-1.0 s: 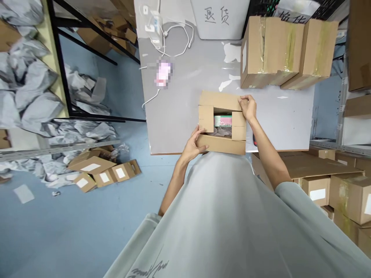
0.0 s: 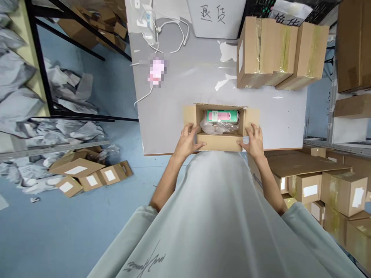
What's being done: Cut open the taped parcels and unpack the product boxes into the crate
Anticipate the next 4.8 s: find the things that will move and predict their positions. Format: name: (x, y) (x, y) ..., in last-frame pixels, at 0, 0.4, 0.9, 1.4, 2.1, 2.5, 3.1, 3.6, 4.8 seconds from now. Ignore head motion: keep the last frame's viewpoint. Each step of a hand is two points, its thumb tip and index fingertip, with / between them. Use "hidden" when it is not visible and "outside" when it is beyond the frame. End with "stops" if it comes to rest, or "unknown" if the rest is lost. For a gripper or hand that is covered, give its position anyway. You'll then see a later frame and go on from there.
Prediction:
open cardboard box: (221, 127) (220, 127) (218, 121) (216, 119) (219, 126) (218, 127) (220, 124) (231, 123) (231, 123)
green and pink product box: (222, 117) (222, 117) (222, 117) (222, 117) (223, 118) (223, 120) (224, 113) (207, 108) (204, 125)
clear plastic cushioning wrap: (219, 129) (219, 129) (208, 132) (139, 118) (185, 144) stops
left hand: (204, 144)/(199, 127) (206, 142)/(202, 124) (214, 135)/(214, 122) (147, 118)/(146, 119) (223, 129)/(226, 119) (223, 123)/(225, 117) (216, 124)/(216, 109) (203, 112)/(183, 83) (185, 109)/(190, 101)
right hand: (239, 141)/(244, 128) (232, 131)/(232, 125) (219, 132)/(218, 130) (226, 130)/(225, 126) (225, 146)/(224, 141) (227, 145)/(226, 139) (238, 130)/(238, 124) (222, 138)/(225, 118) (216, 142)/(208, 141)

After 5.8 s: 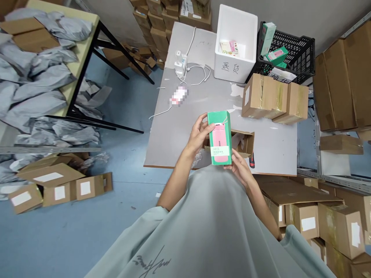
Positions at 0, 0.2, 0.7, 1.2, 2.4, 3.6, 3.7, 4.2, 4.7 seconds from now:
green and pink product box: (220, 138) (220, 135) (227, 135) (220, 138) (222, 140) (224, 143) (224, 142) (223, 140) (226, 142)
left hand: (215, 124)/(211, 115) (218, 124)/(208, 113) (214, 121)/(208, 110) (215, 123)/(215, 118) (214, 121)/(218, 122) (214, 124)/(218, 124) (216, 124)/(218, 124) (225, 127)/(217, 121) (216, 125)/(218, 122)
right hand: (231, 155)/(225, 148) (225, 156)/(233, 141) (229, 155)/(232, 142) (230, 155)/(225, 148) (229, 158)/(221, 155) (235, 160)/(226, 155) (235, 158)/(225, 154) (220, 160)/(233, 139) (236, 158)/(230, 151)

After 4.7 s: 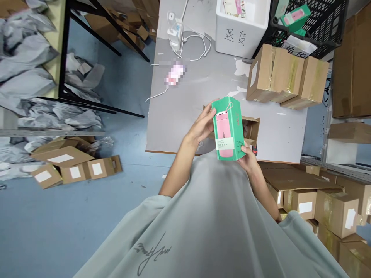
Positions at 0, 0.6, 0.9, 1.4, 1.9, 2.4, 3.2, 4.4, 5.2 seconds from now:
open cardboard box: (248, 130) (248, 130) (248, 130) (248, 130) (248, 130) (248, 130) (248, 130) (248, 130) (235, 125)
green and pink product box: (228, 128) (224, 122) (225, 124) (225, 130) (226, 127) (252, 117) (298, 16) stops
clear plastic cushioning wrap: (200, 144) (200, 144) (200, 144) (200, 144) (200, 144) (200, 144) hidden (188, 137) (231, 126)
left hand: (216, 108)/(219, 105) (221, 107)/(212, 102) (221, 108)/(214, 100) (219, 111)/(220, 109) (230, 104)/(224, 102) (273, 120)/(265, 109) (305, 18)/(296, 16) (189, 138)/(185, 132) (222, 128)/(214, 114)
right hand: (238, 146)/(232, 139) (227, 145)/(238, 127) (226, 144)/(236, 126) (237, 149)/(231, 148) (243, 142)/(236, 133) (277, 127)/(268, 121) (298, 45)/(289, 48) (260, 133)/(258, 133) (260, 138)/(259, 134)

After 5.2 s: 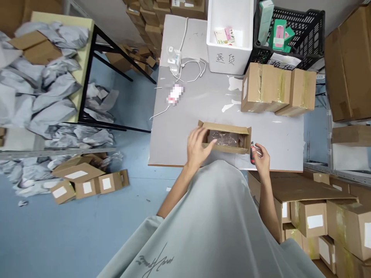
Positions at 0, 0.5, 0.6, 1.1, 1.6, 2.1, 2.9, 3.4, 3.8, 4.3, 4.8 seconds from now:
open cardboard box: (226, 138) (223, 141) (217, 142) (148, 163) outside (105, 222) stops
clear plastic cushioning wrap: (223, 139) (220, 142) (214, 143) (134, 174) outside hidden hidden hidden hidden hidden hidden
taped cardboard parcel: (301, 91) (301, 91) (301, 91) (301, 91) (301, 91) (301, 91) (301, 91) (301, 91) (302, 95) (299, 98) (292, 147)
left hand: (215, 141)/(207, 129) (198, 147)/(201, 146) (191, 152)/(195, 149) (100, 196)/(119, 181) outside (77, 222)/(85, 220) (185, 159)/(186, 157) (262, 133)/(254, 133) (287, 115)/(286, 110) (278, 119)/(276, 116) (267, 128)/(267, 125)
right hand: (252, 148)/(253, 144) (240, 148)/(238, 141) (237, 148)/(235, 141) (164, 167)/(171, 152) outside (70, 225)/(98, 208) (213, 164)/(214, 158) (278, 132)/(278, 129) (284, 105)/(301, 105) (285, 105)/(304, 102) (285, 142)/(309, 131)

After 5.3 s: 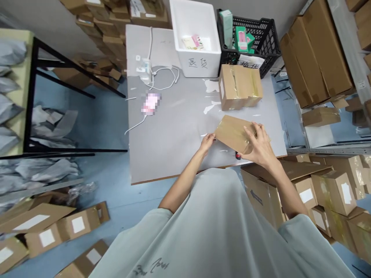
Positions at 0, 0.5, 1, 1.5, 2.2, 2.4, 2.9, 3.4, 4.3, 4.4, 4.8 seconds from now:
taped cardboard parcel: (235, 134) (195, 148) (198, 146) (204, 146) (205, 145) (203, 141) (203, 145) (203, 141) (202, 139) stops
left hand: (216, 134)/(215, 135) (175, 163)/(173, 159) (181, 161)/(178, 153) (184, 155)/(182, 149) (188, 166)/(189, 161) (185, 159)/(183, 155) (182, 150)/(180, 147) (189, 160)/(185, 148) (186, 150)/(184, 148) unknown
right hand: (237, 154)/(242, 128) (214, 163)/(210, 142) (213, 159)/(220, 148) (220, 146)/(223, 139) (224, 156)/(224, 155) (224, 151)/(224, 150) (224, 141)/(223, 139) (220, 150)/(220, 142) (220, 144)/(219, 145) (223, 143)/(221, 144) (221, 152)/(220, 150)

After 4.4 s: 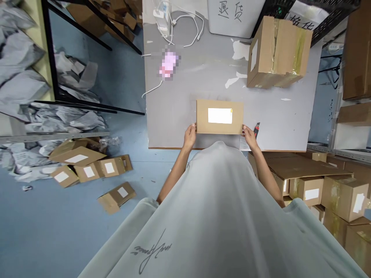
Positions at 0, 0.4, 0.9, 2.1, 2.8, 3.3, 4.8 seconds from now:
taped cardboard parcel: (220, 117) (220, 116) (220, 118) (219, 118) (219, 117) (217, 113) (236, 106)
right hand: (243, 126)/(238, 126) (238, 135)/(236, 132) (245, 121)/(242, 120) (236, 133)/(236, 128) (232, 133)/(234, 126) (238, 126)/(238, 122) (254, 118)/(256, 106)

